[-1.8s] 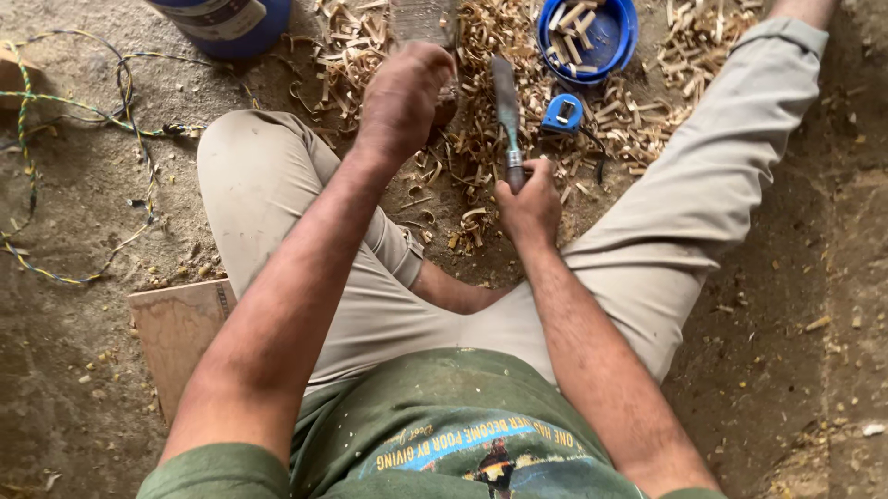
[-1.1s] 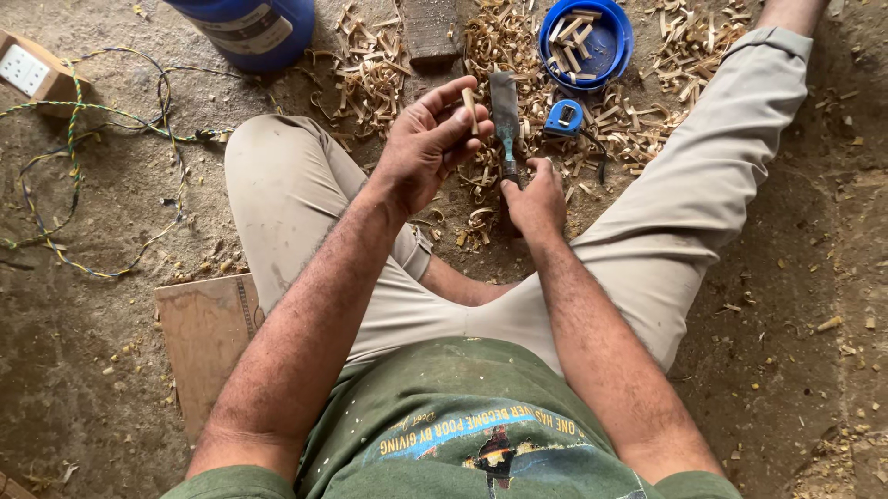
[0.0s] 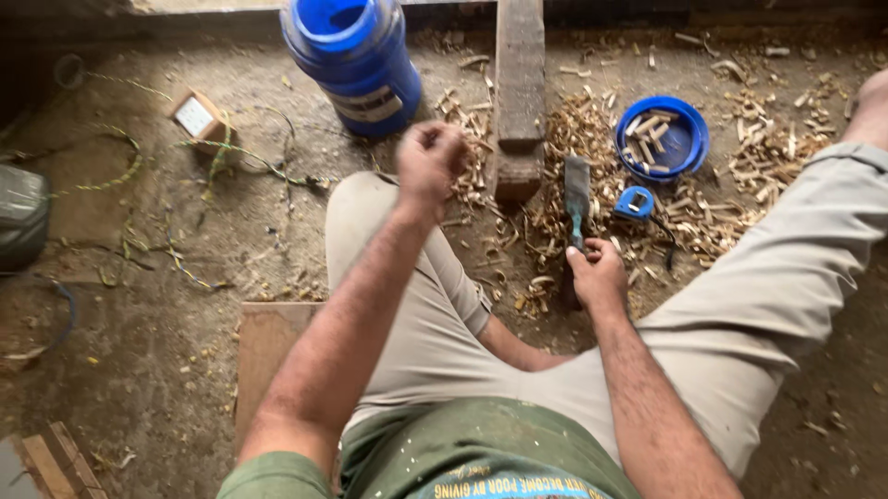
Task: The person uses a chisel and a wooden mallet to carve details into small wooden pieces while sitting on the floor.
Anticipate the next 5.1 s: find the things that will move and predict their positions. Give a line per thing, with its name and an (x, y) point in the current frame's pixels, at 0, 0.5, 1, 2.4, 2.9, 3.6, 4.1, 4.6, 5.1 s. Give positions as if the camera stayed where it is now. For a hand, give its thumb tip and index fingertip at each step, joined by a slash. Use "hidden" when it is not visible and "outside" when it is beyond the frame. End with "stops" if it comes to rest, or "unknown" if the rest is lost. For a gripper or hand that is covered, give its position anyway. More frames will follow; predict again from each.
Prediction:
wide chisel with teal neck and dark handle: (577, 233) (582, 235) (563, 209) stops
small wooden peg: hidden hidden hidden hidden (619, 185) (563, 219) (565, 228) (561, 231) (560, 233)
left hand: (458, 128)/(454, 127) (379, 66)/(342, 34) (514, 220)/(509, 211) (508, 218)/(502, 219) (545, 150)/(522, 108) (566, 224)/(563, 218) (554, 219)/(565, 223) (554, 223)/(563, 234) (552, 230)/(562, 233)
right hand: (569, 249)/(590, 241) (574, 246)/(587, 239) (608, 212)/(610, 211) (634, 130)/(638, 123) (619, 194)/(621, 192) (575, 237)/(560, 233) (575, 240)/(560, 240) (570, 244)/(561, 248) (566, 244)/(563, 249)

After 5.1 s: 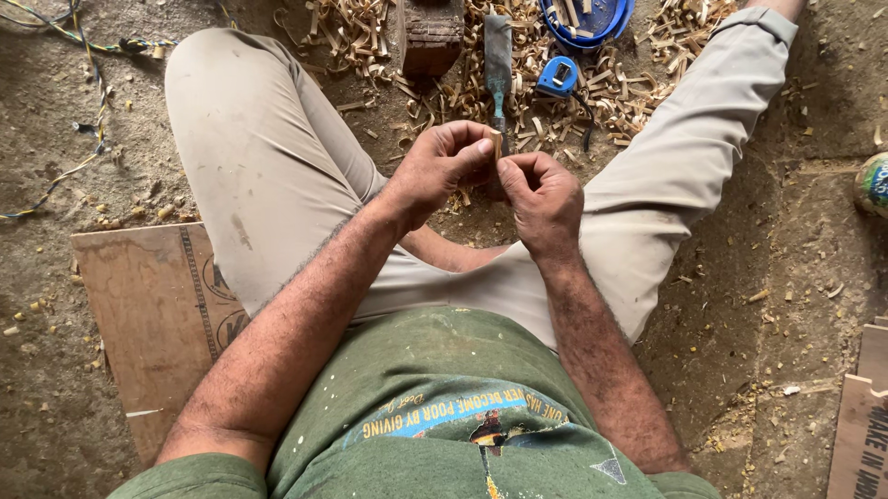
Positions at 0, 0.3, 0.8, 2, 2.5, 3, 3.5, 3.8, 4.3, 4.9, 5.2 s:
wide chisel with teal neck and dark handle: (498, 108) (498, 108) (498, 108) (498, 108) (498, 108) (498, 108) (498, 108) (498, 108) (489, 109) (500, 99) (492, 145)
small wooden peg: (497, 147) (499, 147) (495, 152) (491, 159) (478, 158) (483, 157) (495, 158) (495, 158) (436, 21) (430, 3) (415, 18)
left hand: (487, 143)/(498, 145) (493, 157)/(498, 143) (492, 158)/(494, 160) (490, 173)/(486, 153) (482, 169)/(478, 155) (476, 160)/(472, 149) (484, 174)/(480, 176) (487, 177)/(479, 174) (433, 37)/(425, 36) (418, 18)/(411, 26) (443, 91)/(448, 98)
right hand: (505, 161)/(500, 166) (505, 165)/(506, 170) (502, 170)/(502, 175) (523, 154)/(530, 142) (482, 181)/(486, 173) (490, 170)/(502, 159) (499, 164)/(515, 143) (499, 160)/(515, 141) (482, 155)/(509, 130) (489, 155)/(512, 125) (488, 204)/(494, 175)

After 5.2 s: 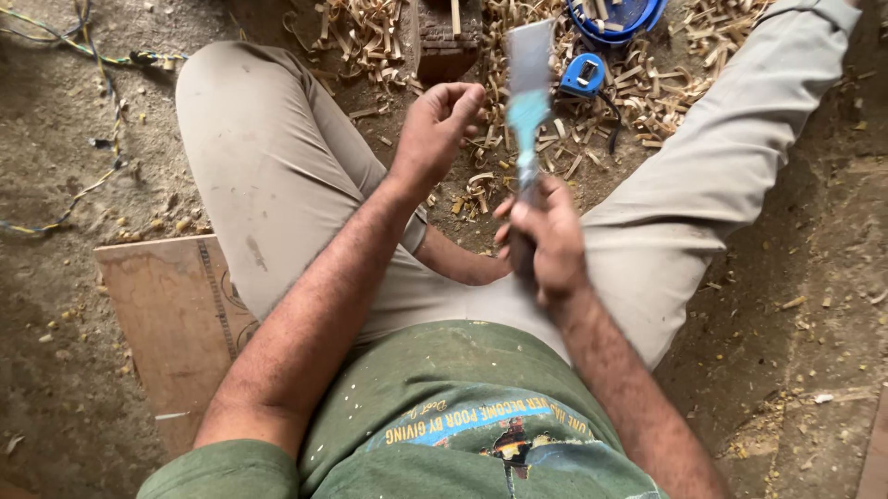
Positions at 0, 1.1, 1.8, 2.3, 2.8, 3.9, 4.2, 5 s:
wide chisel with teal neck and dark handle: (526, 150) (472, 153) (473, 154) (472, 155) (469, 151) (467, 140) (476, 118) (529, 160)
left hand: (476, 92)/(480, 98) (470, 70)/(472, 78) (471, 74)/(473, 83) (474, 73)/(476, 80) (474, 141)/(494, 165) (484, 119)/(495, 149) (489, 104)/(503, 134) (474, 44)/outside
right hand: (519, 211)/(526, 179) (481, 212)/(491, 187) (481, 214)/(487, 189) (478, 211)/(485, 189) (485, 215)/(490, 192) (476, 194)/(481, 175) (495, 168)/(492, 135) (535, 198)/(539, 173)

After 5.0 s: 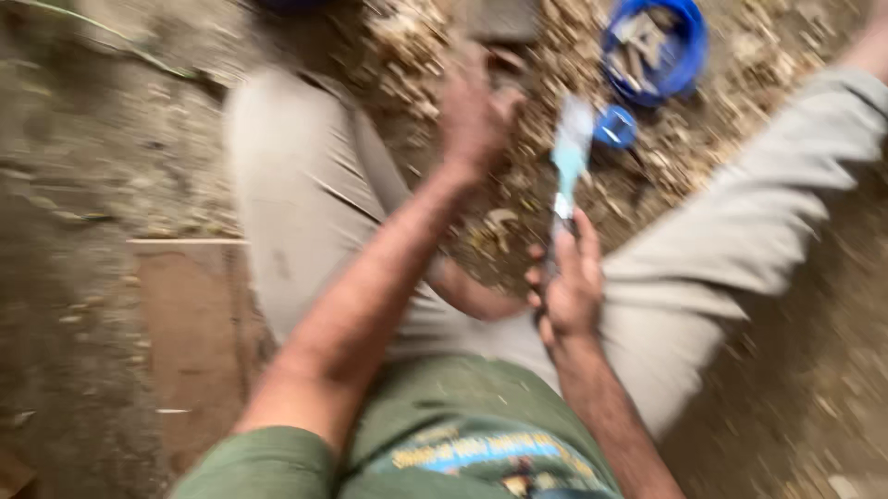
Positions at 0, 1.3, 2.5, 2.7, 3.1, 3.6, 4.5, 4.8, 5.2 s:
wide chisel with teal neck and dark handle: (565, 198) (582, 179) (671, 148) stops
left hand: (519, 85)/(466, 29) (568, 165)/(548, 110) unknown
right hand: (566, 234)/(571, 210) (564, 224)/(579, 190) unknown

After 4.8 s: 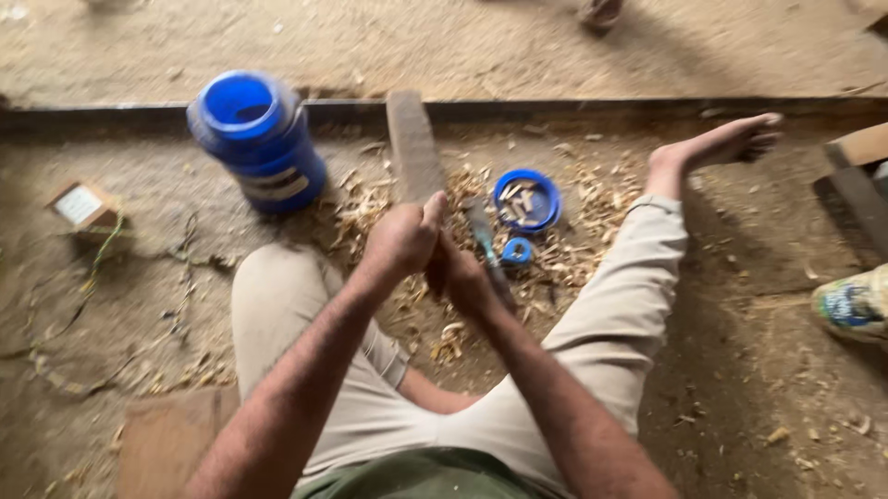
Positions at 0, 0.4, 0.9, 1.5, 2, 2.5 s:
left hand: (436, 193)/(431, 235) (422, 245)/(413, 280) (469, 175)/(458, 225) (452, 169)/(462, 220) (469, 107)/(475, 159) outside
right hand: (449, 232)/(434, 277) (480, 233)/(470, 277) (495, 214)/(483, 243) (515, 130)/(485, 190) (508, 84)/(484, 135) outside

